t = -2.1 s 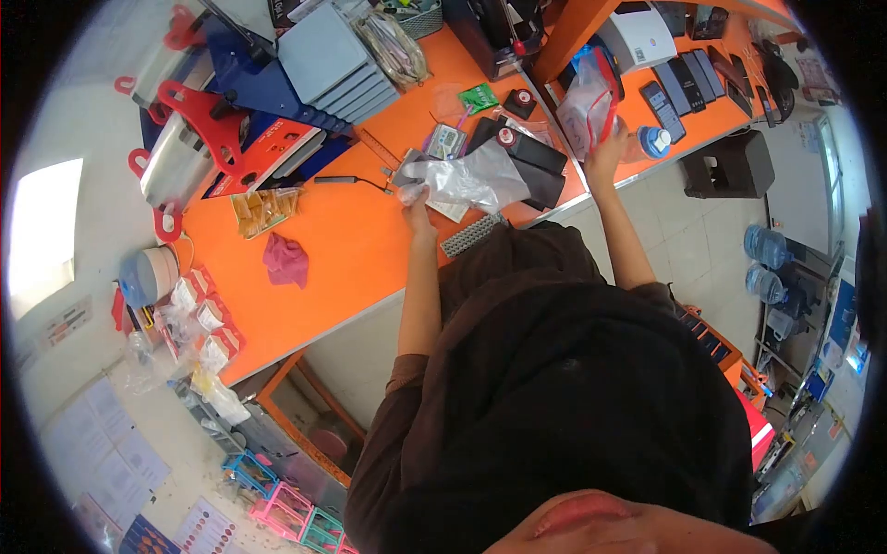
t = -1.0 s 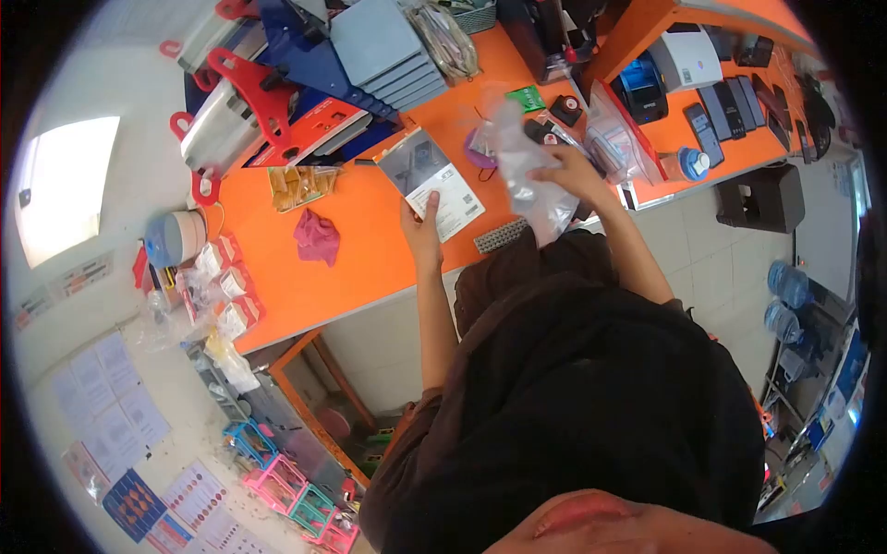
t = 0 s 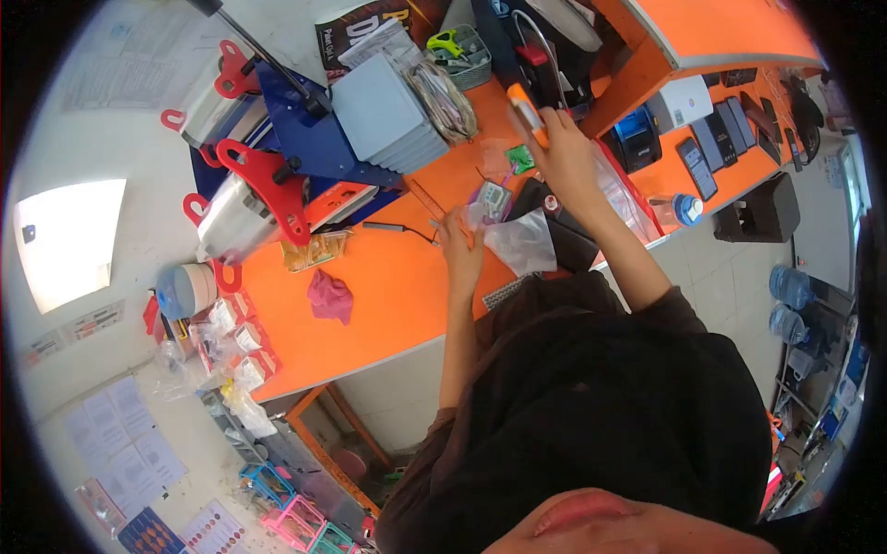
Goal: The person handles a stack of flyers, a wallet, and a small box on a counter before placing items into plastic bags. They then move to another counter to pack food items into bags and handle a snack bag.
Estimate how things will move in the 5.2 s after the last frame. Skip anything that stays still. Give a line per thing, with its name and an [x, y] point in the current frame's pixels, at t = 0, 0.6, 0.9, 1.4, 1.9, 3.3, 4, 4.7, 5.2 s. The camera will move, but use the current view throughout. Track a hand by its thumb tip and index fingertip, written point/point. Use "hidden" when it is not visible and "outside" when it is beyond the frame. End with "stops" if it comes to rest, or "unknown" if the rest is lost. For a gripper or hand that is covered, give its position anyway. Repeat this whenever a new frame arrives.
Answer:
clear plastic glove: [520, 242] [520, 242] [520, 242] [520, 242] [520, 242] [520, 242] [505, 262] [437, 312] [415, 327]
small orange, black and white box: [527, 115] [480, 45] outside outside outside hidden hidden hidden [439, 26]
gray keypad-like bar: [504, 292] [504, 292] [504, 292] [504, 292] [504, 292] [504, 292] [500, 284] [495, 275] [499, 111]
left hand: [482, 227]/[463, 209] [470, 256]/[464, 249] [458, 220]/[457, 213] [456, 50]/[435, 33] [434, 43]/[430, 31] [463, 263]/[461, 256] [499, 265]/[487, 248] [435, 321]/[427, 305] [422, 339]/[406, 324]
right hand: [533, 139]/[538, 121] [495, 66]/[498, 39] outside outside outside [423, 56]/[428, 50] [506, 238]/[495, 227] [514, 298]/[503, 274] [494, 128]/[516, 109]

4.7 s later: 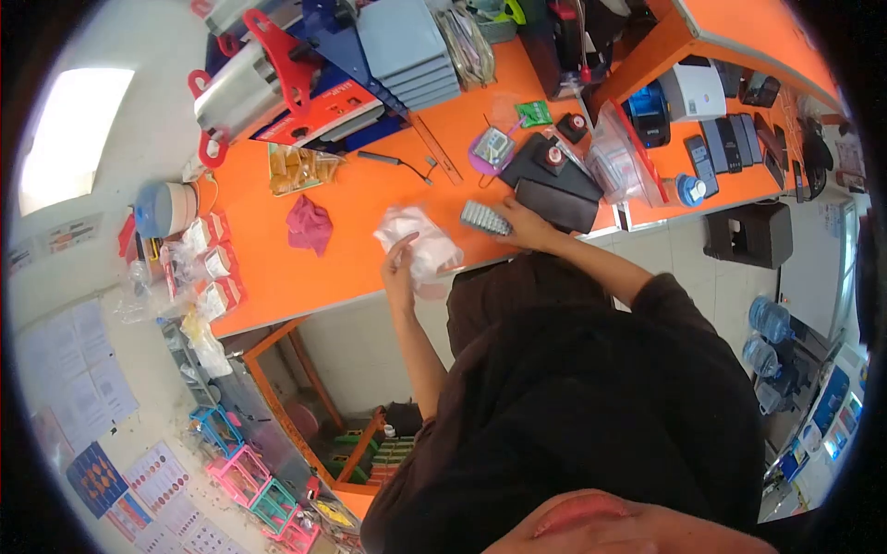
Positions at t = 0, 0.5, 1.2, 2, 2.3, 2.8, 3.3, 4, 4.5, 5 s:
clear plastic glove: [420, 244] [394, 254] [394, 279] [404, 262] [410, 272] [410, 274] [416, 269] [419, 256] [424, 255] [428, 261]
gray keypad-like bar: [486, 219] [518, 66] [435, 120] [406, 43] [371, 12] outside [493, 24] [519, 54] stops
small clear case with printed label: [493, 147] [493, 147] [493, 147] [493, 147] [493, 147] [493, 147] [493, 147] [488, 152] [522, 71] [504, 44]
left hand: [417, 251]/[411, 234] [400, 268]/[385, 248] [397, 288]/[381, 272] [403, 272]/[393, 258] [407, 282]/[397, 268] [408, 283]/[400, 268] [411, 275]/[405, 260] [416, 263]/[411, 249] [419, 261]/[415, 248] [422, 267]/[418, 253]
right hand: [503, 243]/[495, 216] [510, 78]/[534, 66] [431, 139]/[448, 120] [403, 69]/[426, 34] [373, 38]/[393, 16] [464, 10]/[484, 10] [512, 60]/[514, 46] [503, 159]/[477, 138] [516, 66]/[509, 72] [496, 55]/[511, 61]

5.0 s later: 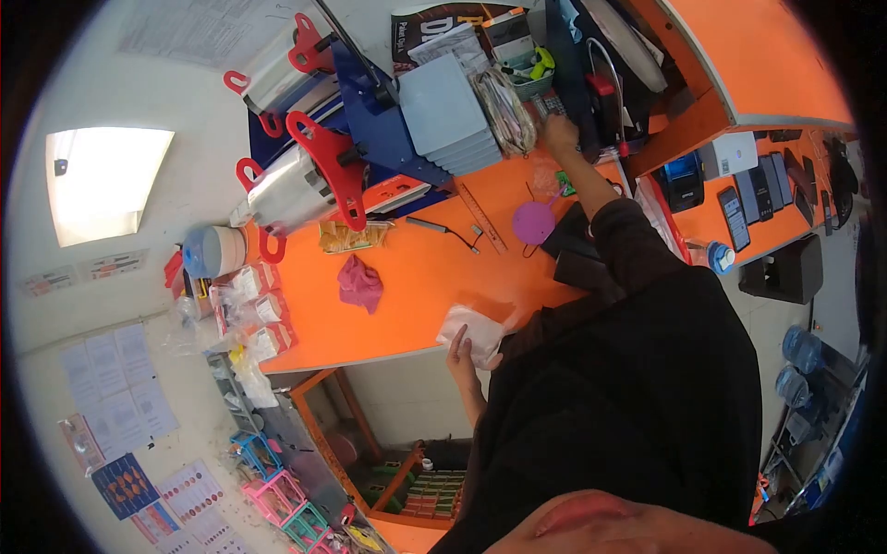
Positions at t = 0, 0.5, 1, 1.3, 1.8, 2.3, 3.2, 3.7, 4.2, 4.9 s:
clear plastic glove: [474, 334] [472, 329] [467, 327] [467, 337] [461, 322] [464, 315] [453, 295] [445, 296] [455, 281] [449, 287]
purple disc: [534, 223] [534, 223] [534, 223] [534, 223] [534, 223] [532, 224] [514, 18] [511, 30] hidden hidden
metal ruler: [481, 219] [481, 219] [481, 219] [481, 219] [481, 219] [481, 219] [481, 219] [481, 219] [490, 204] hidden
left hand: [469, 339]/[466, 326] [466, 334]/[462, 321] [461, 333]/[460, 321] [459, 346]/[457, 334] [462, 332]/[439, 314] [467, 325]/[448, 303] [455, 306]/[437, 287] [442, 303]/[427, 287] [448, 285]/[443, 268] [438, 229]/[443, 217]
right hand: [536, 122]/[551, 126] [544, 110]/[548, 97] [512, 44]/[505, 41] [503, 45]/[502, 45] [501, 38]/[507, 37] [537, 206]/[527, 198] [517, 26]/[523, 24] [510, 31]/[523, 18] [507, 233]/[511, 213] [563, 61]/[559, 50]

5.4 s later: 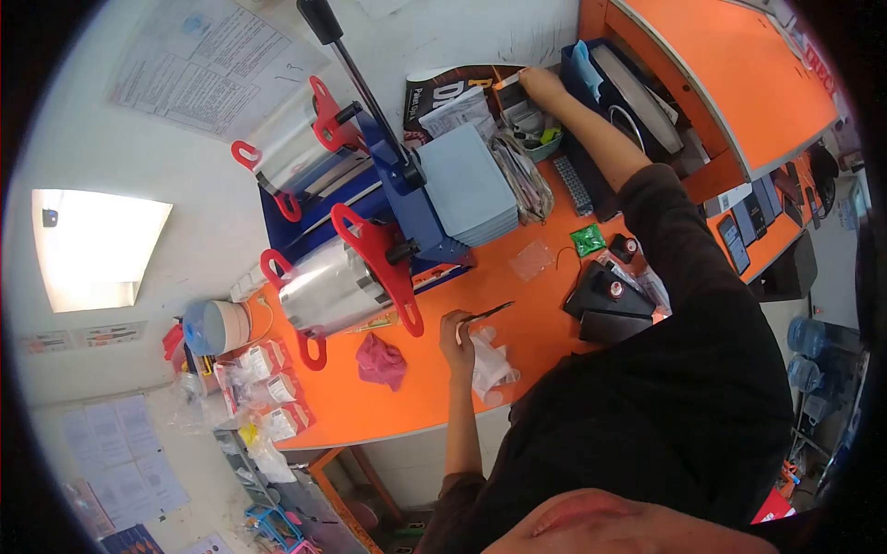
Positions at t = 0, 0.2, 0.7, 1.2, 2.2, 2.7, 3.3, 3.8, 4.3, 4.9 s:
thin black tool with bent tip: [485, 314] [491, 298] [526, 96] hidden hidden hidden hidden hidden hidden hidden
long dark wallet: [613, 328] [613, 328] [613, 328] [613, 328] [608, 329] [552, 337] [537, 343] stops
small black ink bottle with round sticker: [611, 288] [611, 288] [611, 288] [611, 288] [619, 282] [602, 262] [580, 237] [549, 169] [555, 173] [546, 169]
small black ink bottle with round sticker: [624, 248] [624, 248] [624, 248] [624, 248] [624, 248] [625, 249] [595, 231] hidden hidden [559, 200]
left hand: [468, 322]/[469, 314] [494, 306]/[491, 299] [526, 199]/[506, 183] [498, 348]/[492, 338] [588, 324]/[575, 319] [527, 322]/[528, 317] [520, 325]/[512, 314] stops
right hand: [526, 82]/[525, 81] [522, 79]/[521, 61] [524, 96]/[523, 96] [511, 101]/[514, 97] [603, 303]/[609, 282] [621, 265]/[641, 249] [586, 233]/[598, 228] [546, 162]/[557, 155] [545, 172]/[551, 166] [565, 208]/[558, 188]

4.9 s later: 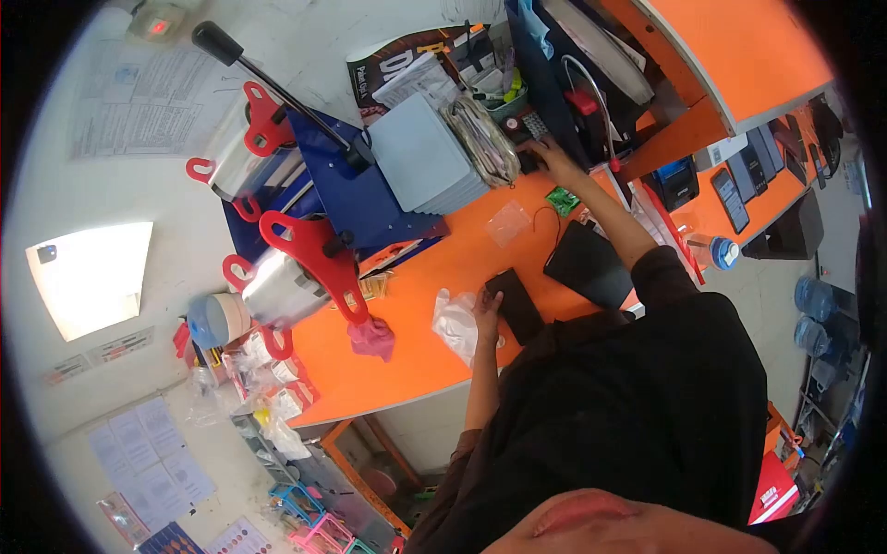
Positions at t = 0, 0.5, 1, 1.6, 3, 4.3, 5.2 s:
long dark wallet: [516, 306] [517, 308] [513, 308] [541, 309] [465, 352] [448, 216] [466, 214]
black notebook: [589, 265] [589, 265] [589, 265] [585, 275] [421, 148] stops
left hand: [500, 292]/[493, 281] [502, 293]/[493, 281] [493, 290]/[486, 281] [531, 290]/[540, 283] [462, 332]/[447, 306] [466, 264]/[461, 251] [482, 306]/[484, 297]
right hand: [535, 167]/[525, 147] [519, 153]/[532, 149] [548, 191]/[549, 168] [588, 283]/[606, 231] [442, 124]/[474, 86] [449, 205]/[456, 186] [459, 191]/[457, 179]

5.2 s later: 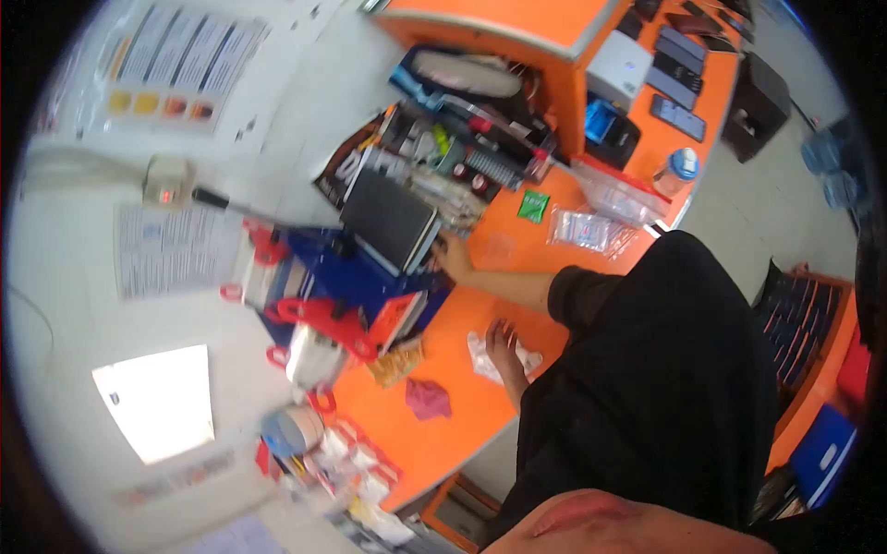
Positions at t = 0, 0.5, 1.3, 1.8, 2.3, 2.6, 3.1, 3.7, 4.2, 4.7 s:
long maroon wallet: [693, 25] [693, 25] [693, 25] [693, 25] [693, 25] [693, 25] [693, 25] [691, 24] [726, 51] [574, 266]
left hand: [495, 329]/[496, 321] [506, 349]/[505, 339] [578, 352]/[577, 346] [592, 352]/[592, 348] [585, 358]/[587, 353] [581, 356]/[585, 351] [560, 312]/[562, 310] [572, 372]/[576, 371] [575, 346]/[580, 344] [574, 256]/[543, 248]
right hand: [432, 242]/[427, 234] [430, 240]/[426, 236] [442, 254]/[449, 258] [443, 247]/[447, 251] [441, 236]/[443, 235] [458, 240]/[456, 236] [740, 80]/[738, 79] [668, 25]/[673, 24] [749, 79]/[741, 71] [623, 265]/[611, 247]

